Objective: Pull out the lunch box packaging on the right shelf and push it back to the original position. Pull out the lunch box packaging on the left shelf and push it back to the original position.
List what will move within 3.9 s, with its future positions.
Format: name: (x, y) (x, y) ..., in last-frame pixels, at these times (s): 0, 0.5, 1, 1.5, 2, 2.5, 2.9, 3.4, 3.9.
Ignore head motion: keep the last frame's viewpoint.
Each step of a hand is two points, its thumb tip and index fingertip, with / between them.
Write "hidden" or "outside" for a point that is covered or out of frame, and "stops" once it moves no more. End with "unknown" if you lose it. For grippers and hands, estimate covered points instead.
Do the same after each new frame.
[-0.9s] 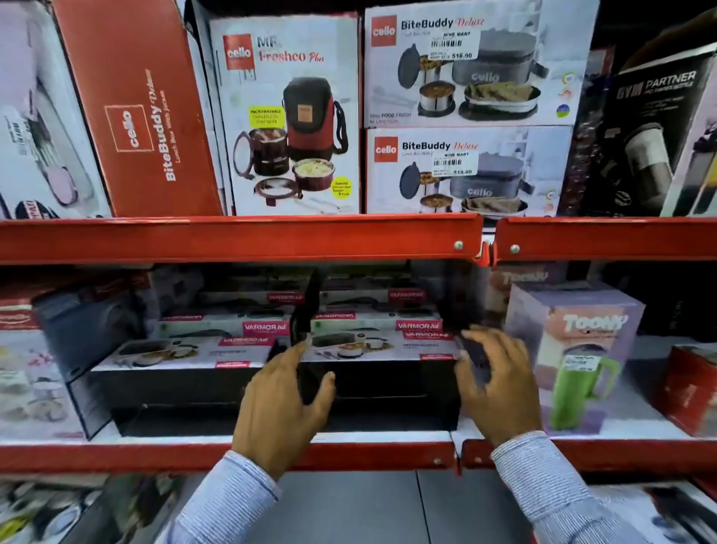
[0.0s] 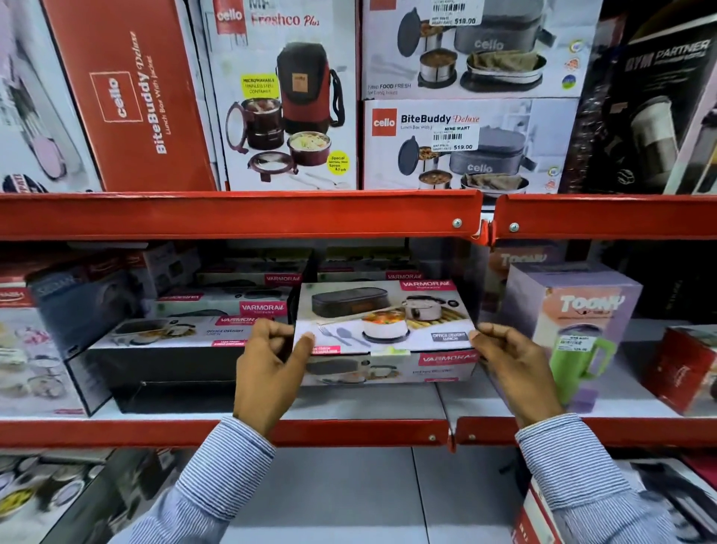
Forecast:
Varmora lunch box carton: (384, 332) (382, 355) (383, 364) stops
Varmora lunch box carton: (179, 365) (179, 365) (179, 365) (179, 365) (179, 365) (175, 358) (196, 333) (202, 362) (203, 364)
left hand: (310, 336)/(294, 335) (323, 389)/(305, 356) (326, 394)/(301, 349) (241, 398)/(212, 323) (103, 393)/(79, 350) (77, 335)/(101, 357) (106, 357)/(99, 336) (120, 395)/(113, 365) (125, 391)/(114, 366)
right hand: (468, 337)/(472, 332) (451, 401)/(458, 376) (450, 383)/(468, 353) (307, 371)/(327, 308) (208, 356)/(259, 323) (235, 322)/(245, 330) (255, 352)/(278, 333) (256, 385)/(272, 368) (254, 393)/(271, 373)

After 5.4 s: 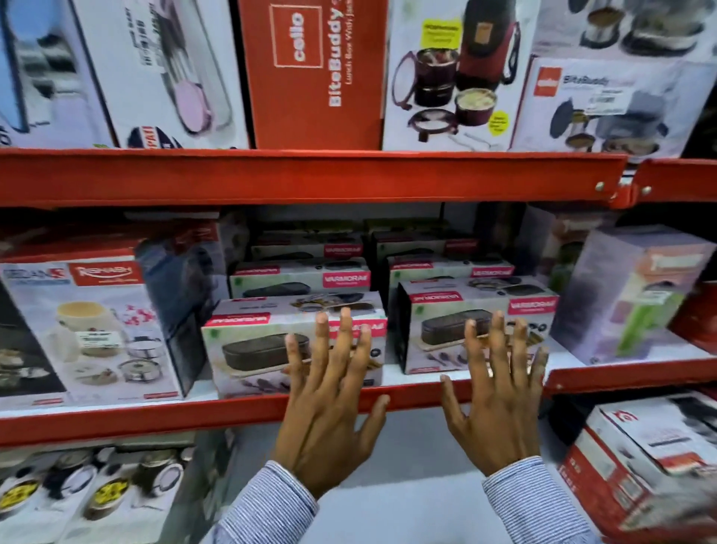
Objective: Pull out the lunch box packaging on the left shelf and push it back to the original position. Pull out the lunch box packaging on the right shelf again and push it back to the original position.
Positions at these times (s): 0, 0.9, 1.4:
left hand: (385, 396)/(362, 327) (463, 365)/(409, 326) (456, 371)/(415, 329)
right hand: (446, 375)/(476, 322) (543, 351)/(547, 324) (552, 364)/(541, 333)

